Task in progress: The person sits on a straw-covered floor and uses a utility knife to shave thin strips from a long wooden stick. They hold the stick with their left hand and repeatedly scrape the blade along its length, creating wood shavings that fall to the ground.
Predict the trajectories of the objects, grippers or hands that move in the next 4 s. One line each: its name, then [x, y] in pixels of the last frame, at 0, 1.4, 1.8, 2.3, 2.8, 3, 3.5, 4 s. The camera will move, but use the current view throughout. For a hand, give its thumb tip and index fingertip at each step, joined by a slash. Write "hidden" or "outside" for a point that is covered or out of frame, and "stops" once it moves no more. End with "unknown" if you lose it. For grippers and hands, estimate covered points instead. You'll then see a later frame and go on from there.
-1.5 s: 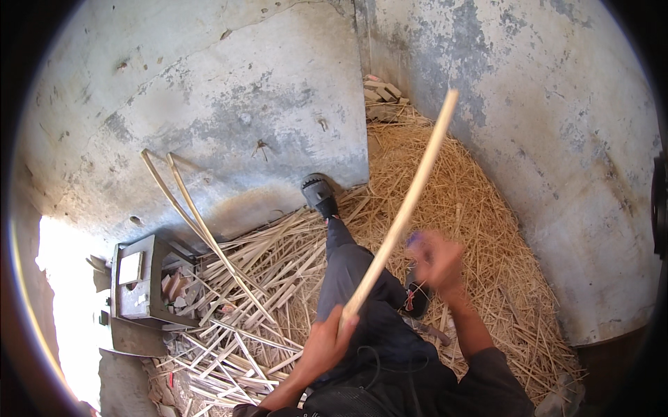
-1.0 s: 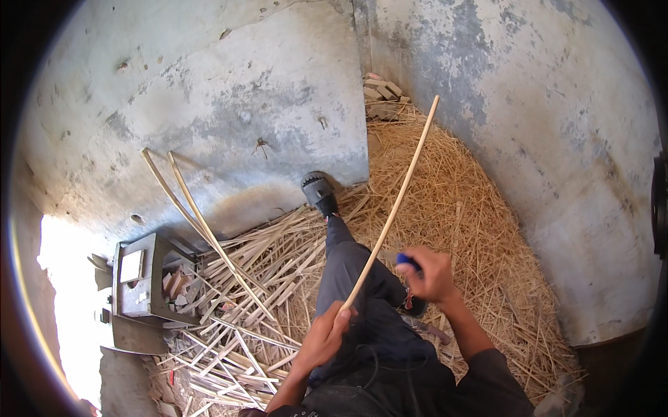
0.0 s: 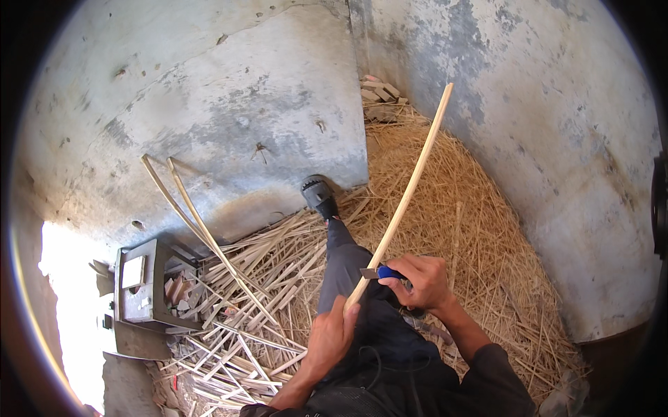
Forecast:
long pale wooden stick: [397, 219] [403, 221] [403, 217] [399, 244] [394, 245] [399, 246] [401, 248] [390, 251]
blue utility knife: [387, 273] [393, 273] [391, 273] [460, 190] [456, 201] [451, 205] [452, 208] [494, 205]
left hand: [354, 305]/[347, 310] [365, 304]/[357, 302] [366, 302]/[356, 299] [354, 326]/[346, 325] [357, 318]/[345, 314] [362, 320]/[348, 316] [381, 298]/[374, 289] [362, 295]/[357, 288]
right hand: [380, 280]/[389, 267] [383, 280]/[393, 266] [382, 281]/[393, 266] [452, 186]/[452, 183] [445, 190]/[437, 195] [429, 197]/[428, 199] [425, 209]/[431, 208] [480, 197]/[478, 194]

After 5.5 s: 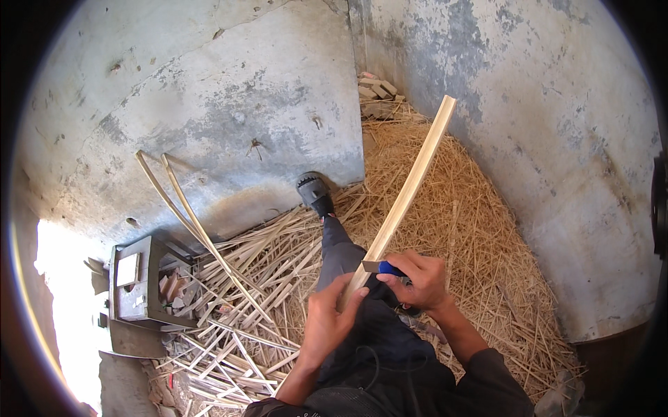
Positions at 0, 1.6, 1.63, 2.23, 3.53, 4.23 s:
long pale wooden stick: [389, 226] [369, 278] [361, 280] [384, 224] [369, 245] [386, 227]
blue utility knife: [389, 269] [483, 164] [486, 164] [388, 264] [432, 220] [380, 270]
left hand: [364, 290]/[356, 277] [338, 332]/[331, 325] [335, 333]/[328, 326] [352, 292]/[362, 283] [347, 298]/[346, 296] [354, 288]/[355, 273]
right hand: [378, 277]/[387, 260] [471, 158]/[472, 158] [477, 156]/[479, 157] [377, 272]/[385, 256] [418, 219]/[421, 214] [370, 276]/[380, 262]

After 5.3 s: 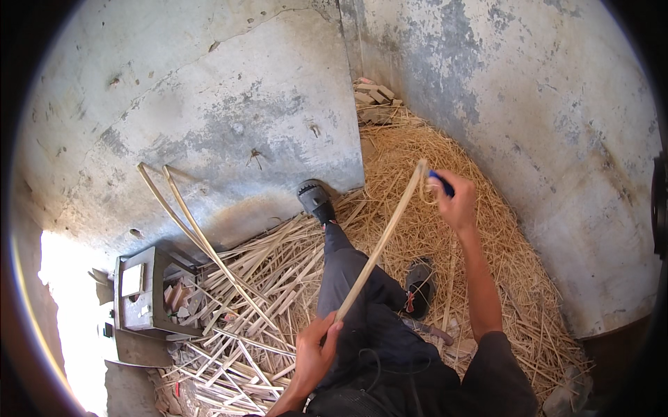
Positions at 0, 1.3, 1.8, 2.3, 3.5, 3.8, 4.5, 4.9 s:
long pale wooden stick: [374, 257] [383, 249] [354, 276] [279, 287] [303, 317] [303, 292] [392, 234] [395, 235]
blue utility knife: [441, 182] [414, 235] [451, 238] [455, 310] [431, 329] [441, 319] [406, 268] [393, 273]
left hand: [338, 324]/[337, 313] [354, 309]/[350, 297] [326, 320]/[328, 317] [275, 319]/[280, 322] [306, 343]/[313, 351] [297, 320]/[305, 330] [357, 291]/[369, 295] [363, 293]/[368, 286]
right hand: [428, 179]/[430, 177] [402, 237]/[407, 226] [447, 230]/[449, 233] [450, 310]/[455, 309] [428, 331]/[431, 331] [438, 317]/[438, 319] [396, 271]/[400, 258] [382, 278]/[390, 266]

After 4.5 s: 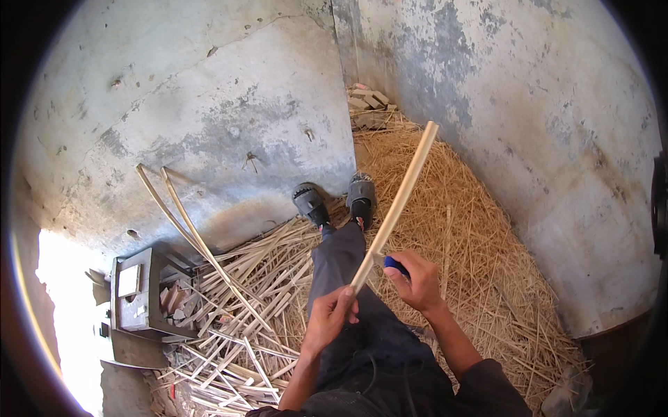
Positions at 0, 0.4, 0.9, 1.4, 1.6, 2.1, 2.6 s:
long pale wooden stick: [383, 234] [385, 234] [378, 239] [322, 297] [299, 284] [291, 284] [308, 272]
blue utility knife: [395, 265] [382, 270] [393, 244] [452, 229] [428, 278] [422, 309] [422, 309]
left hand: [348, 289]/[360, 294] [354, 291]/[359, 284] [347, 299]/[350, 292] [297, 336]/[301, 339] [284, 323]/[294, 329] [287, 313]/[300, 317] [296, 307]/[310, 311]
right hand: [386, 269]/[390, 257] [373, 276]/[381, 264] [386, 247]/[393, 238] [447, 228]/[453, 235] [424, 281]/[429, 283] [419, 292]/[420, 289] [401, 269]/[401, 263]

